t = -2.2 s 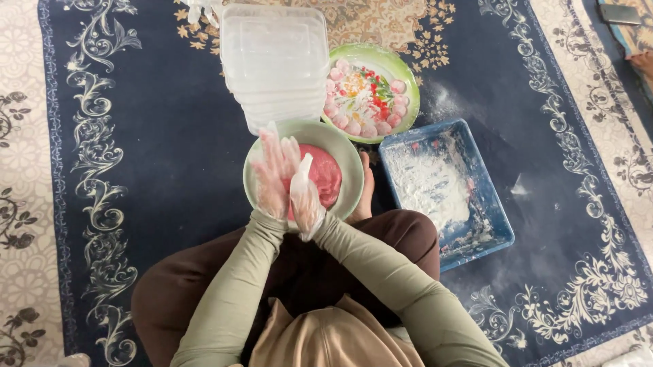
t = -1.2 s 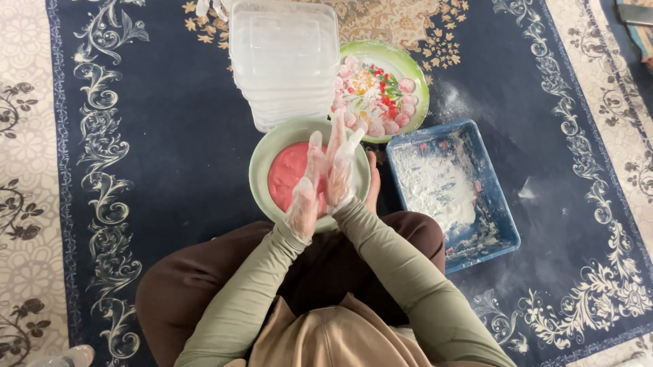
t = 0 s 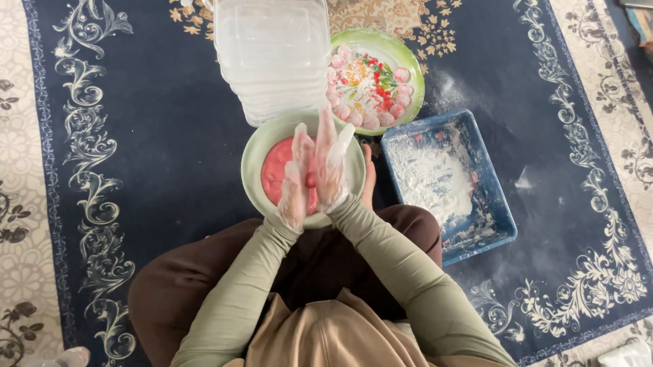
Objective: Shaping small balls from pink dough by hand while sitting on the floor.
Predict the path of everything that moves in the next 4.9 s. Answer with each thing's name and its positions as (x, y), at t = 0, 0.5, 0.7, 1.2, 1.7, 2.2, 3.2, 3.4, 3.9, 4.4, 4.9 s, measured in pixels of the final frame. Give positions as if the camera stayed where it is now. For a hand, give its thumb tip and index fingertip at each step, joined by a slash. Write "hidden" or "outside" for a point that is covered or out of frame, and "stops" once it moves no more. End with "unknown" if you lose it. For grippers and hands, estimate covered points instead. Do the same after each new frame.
small pink dough ball: (311, 180) (304, 184) (307, 183) (316, 181) (300, 187) (289, 193) hidden hidden (315, 185) (306, 197) (296, 211)
left hand: (289, 154)/(300, 132) (284, 162)/(278, 132) (306, 186)/(315, 144) (310, 169)/(315, 134) (280, 162)/(278, 131) (275, 164)/(270, 125) (310, 184)/(323, 143) (276, 172)/(282, 128) (325, 174)/(314, 144) (320, 187)/(325, 150) (291, 150)/(281, 125)
right hand: (369, 147)/(323, 135) (361, 149)/(329, 129) (362, 143)/(336, 142) (362, 142)/(328, 129) (360, 149)/(319, 133) (344, 150)/(309, 136) (364, 142)/(338, 141) (357, 139)/(308, 132) (357, 139)/(325, 130) (364, 144)/(342, 143) (352, 151)/(303, 140)

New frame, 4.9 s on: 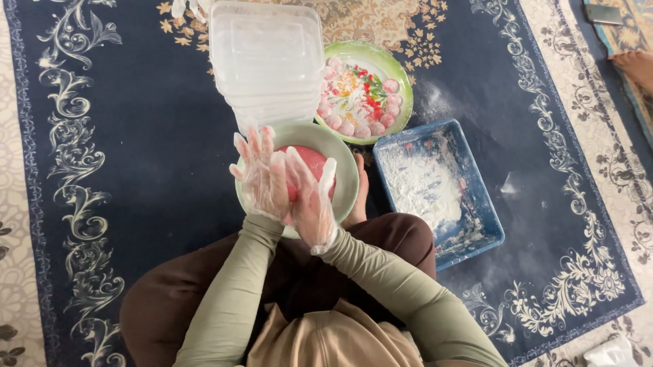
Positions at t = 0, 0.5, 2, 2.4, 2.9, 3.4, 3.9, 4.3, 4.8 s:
small pink dough ball: (288, 218) (300, 200) hidden hidden hidden hidden hidden hidden (418, 190)
right hand: (344, 157)/(295, 146) (308, 199)/(274, 180) (387, 96)/(386, 101) (377, 92)/(375, 88) (353, 114)/(352, 105) (376, 120)/(381, 123) (406, 144)/(398, 144) (408, 187)/(407, 179) (419, 192)/(431, 185)

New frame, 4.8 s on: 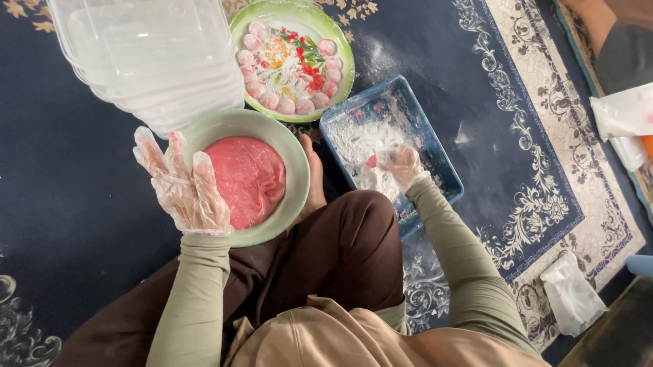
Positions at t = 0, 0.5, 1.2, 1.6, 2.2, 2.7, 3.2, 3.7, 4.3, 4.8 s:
small pink dough ball: (371, 161) (362, 159) (339, 153) hidden hidden hidden (227, 196) hidden hidden hidden
left hand: (202, 155)/(175, 126) (212, 151)/(189, 127) (234, 164)/(237, 141) (258, 156)/(252, 138) (217, 181)/(197, 142) (178, 177)/(188, 132) (189, 182)/(209, 136) (209, 173)/(231, 143) (263, 191)/(256, 145) (226, 146)/(208, 123)
right hand: (373, 164)/(384, 154) (356, 175)/(354, 157) (359, 149)/(340, 137) (318, 125)/(281, 139) (294, 141)/(202, 128) (281, 144)/(224, 135) (285, 154)/(259, 137) (298, 150)/(274, 133) (301, 141)/(251, 133) (305, 135)/(252, 149)

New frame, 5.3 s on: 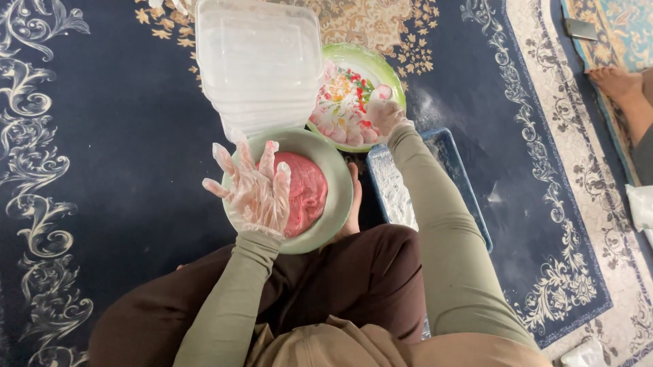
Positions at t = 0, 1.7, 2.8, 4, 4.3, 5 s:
sticky piece of pink dough: hidden hidden hidden (298, 195) (282, 182) (254, 185)
left hand: (283, 159)/(274, 136) (282, 176)/(272, 158) (321, 186)/(320, 180) (319, 201)/(305, 198) (299, 182)/(293, 168) (238, 173)/(242, 153)
right hand: (372, 119)/(376, 111) (358, 173)/(307, 189) (363, 152)/(323, 150) (361, 154)/(299, 163) (361, 150)/(307, 150) (357, 145)/(334, 133)

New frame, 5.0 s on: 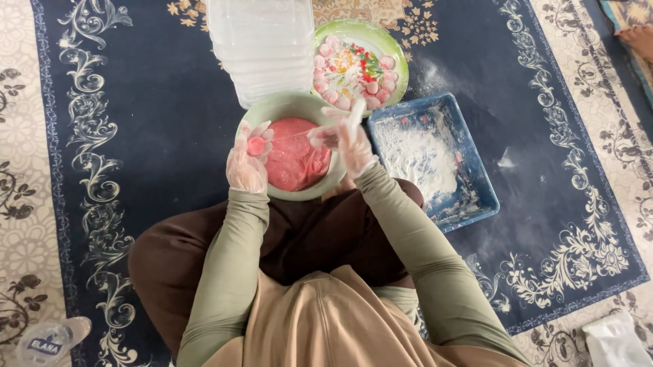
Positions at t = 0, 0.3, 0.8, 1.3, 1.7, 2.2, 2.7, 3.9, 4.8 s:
sticky piece of pink dough: (256, 146) (246, 139) (260, 153) (304, 163) (291, 164) (309, 166) (288, 154) (295, 145) (313, 162)
left hand: (242, 133)/(247, 119) (241, 135)/(227, 116) (267, 152)/(243, 125) (314, 172)/(310, 149) (297, 165)/(278, 138) (302, 162)/(282, 138) (298, 156)/(269, 134) (292, 155)/(261, 132) (310, 169)/(283, 132)
right hand: (349, 112)/(330, 105) (307, 189)/(281, 183) (358, 99)/(330, 98) (343, 120)/(320, 117) (351, 128)/(321, 120) (355, 138)/(353, 124) (355, 131)/(323, 122) (356, 132)/(341, 124) (344, 124)/(328, 122)

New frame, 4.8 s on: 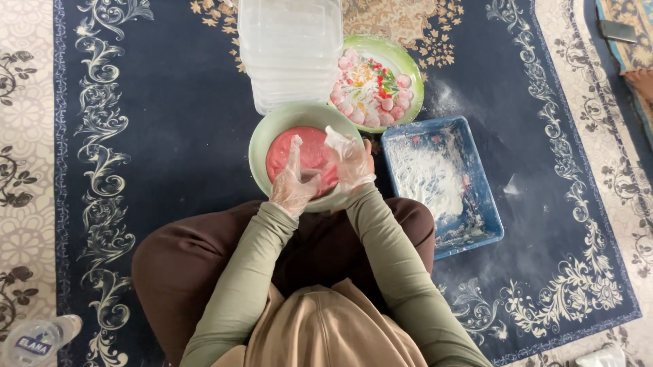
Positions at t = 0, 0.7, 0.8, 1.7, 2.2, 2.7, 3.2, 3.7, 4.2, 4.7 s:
sticky piece of pink dough: (324, 171) (294, 160) (300, 160) (313, 157) (313, 168) (328, 165) (297, 161) (306, 173) (312, 165) (300, 168)
left hand: (324, 179)/(299, 140) (303, 158)/(272, 134) (306, 158)/(272, 130) (299, 161)/(280, 139) (319, 173)/(291, 141) (315, 172)/(290, 142) (308, 166)/(273, 139) (320, 178)/(286, 143) (315, 173)/(294, 146) (303, 167)/(298, 156)
right hand: (358, 136)/(342, 133) (368, 141)/(336, 135) (373, 141)/(338, 137) (366, 127)/(338, 124) (367, 137)/(338, 132) (343, 131)/(341, 132) (356, 125)/(328, 126) (367, 137)/(339, 131) (349, 134)/(340, 129) (350, 126)/(324, 126)

